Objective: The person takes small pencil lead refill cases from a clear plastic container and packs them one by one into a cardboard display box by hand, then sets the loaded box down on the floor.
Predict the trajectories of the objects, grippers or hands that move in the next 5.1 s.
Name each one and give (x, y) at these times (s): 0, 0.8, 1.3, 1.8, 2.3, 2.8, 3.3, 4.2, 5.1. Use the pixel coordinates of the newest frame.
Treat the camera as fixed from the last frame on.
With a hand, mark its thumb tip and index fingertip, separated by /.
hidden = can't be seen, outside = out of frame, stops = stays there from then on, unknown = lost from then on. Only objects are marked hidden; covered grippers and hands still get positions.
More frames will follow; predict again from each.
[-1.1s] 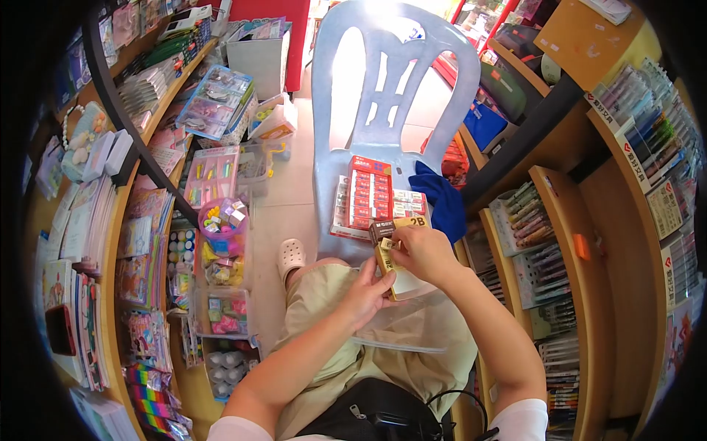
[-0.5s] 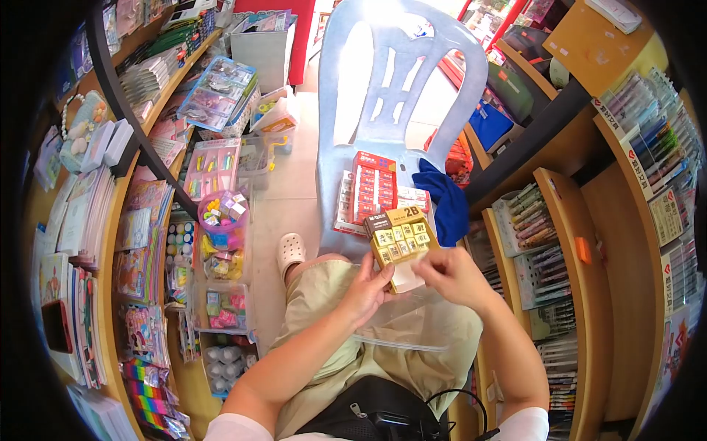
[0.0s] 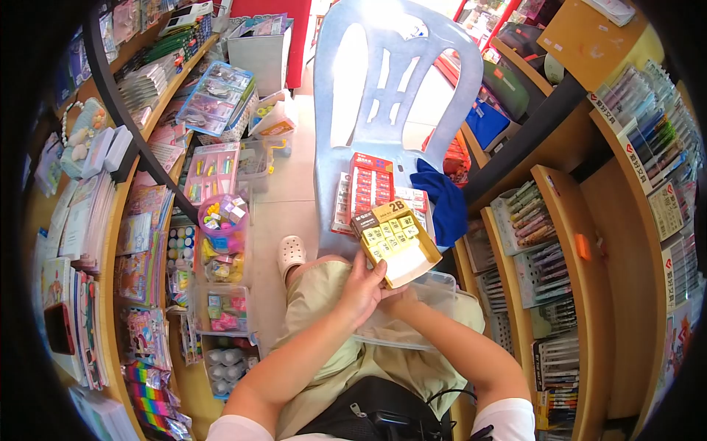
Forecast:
yellow 2B cardboard display box: (397, 244) (399, 248) (395, 247) (392, 241) (394, 242) (396, 246) (392, 244) (396, 242) (415, 263)
small yellow refill case: hidden hidden hidden hidden hidden hidden hidden (392, 315) (426, 244)
left hand: (382, 259)/(379, 242) (386, 262)/(385, 246) (385, 262)/(382, 245) (379, 258)/(372, 240) (381, 260)/(377, 243) (386, 265)/(384, 248) (383, 261)/(380, 245) (382, 260)/(378, 244) (400, 273)/(398, 257)
right hand: (372, 297)/(376, 285) (417, 236)/(420, 246) (405, 244)/(414, 260) (368, 304)/(372, 298) (388, 314)/(391, 305) (410, 238)/(416, 230) (416, 262)/(416, 265) (400, 316)/(398, 312) (430, 242)/(435, 240)

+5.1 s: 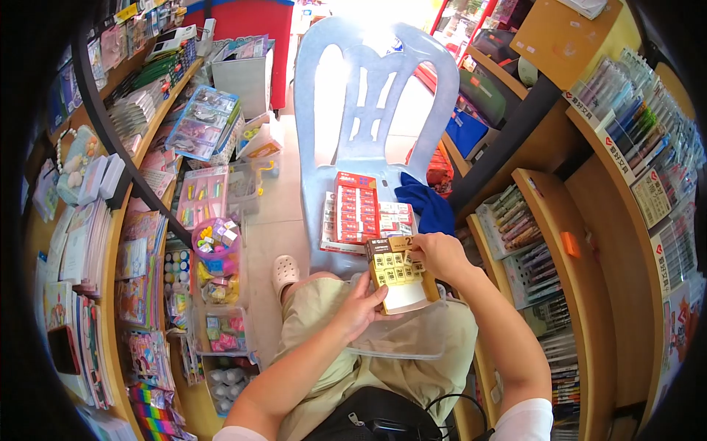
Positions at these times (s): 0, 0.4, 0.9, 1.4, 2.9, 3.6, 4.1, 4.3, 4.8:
yellow 2B cardboard display box: (401, 275) (401, 273) (420, 283) (466, 316) outside outside hidden hidden hidden
left hand: (386, 286)/(385, 270) (383, 283)/(384, 270) (388, 285)/(398, 275) (387, 282)/(399, 284) (394, 289)/(395, 284) (401, 293)/(403, 292) (400, 293)/(405, 293) (386, 284)/(396, 283) (359, 274)/(377, 274)
right hand: (414, 253)/(420, 251) (429, 249)/(431, 242) (446, 306)/(445, 309) (487, 344)/(479, 337) outside outside (472, 403)/(466, 406) (478, 360)/(476, 362) (456, 279)/(454, 278)

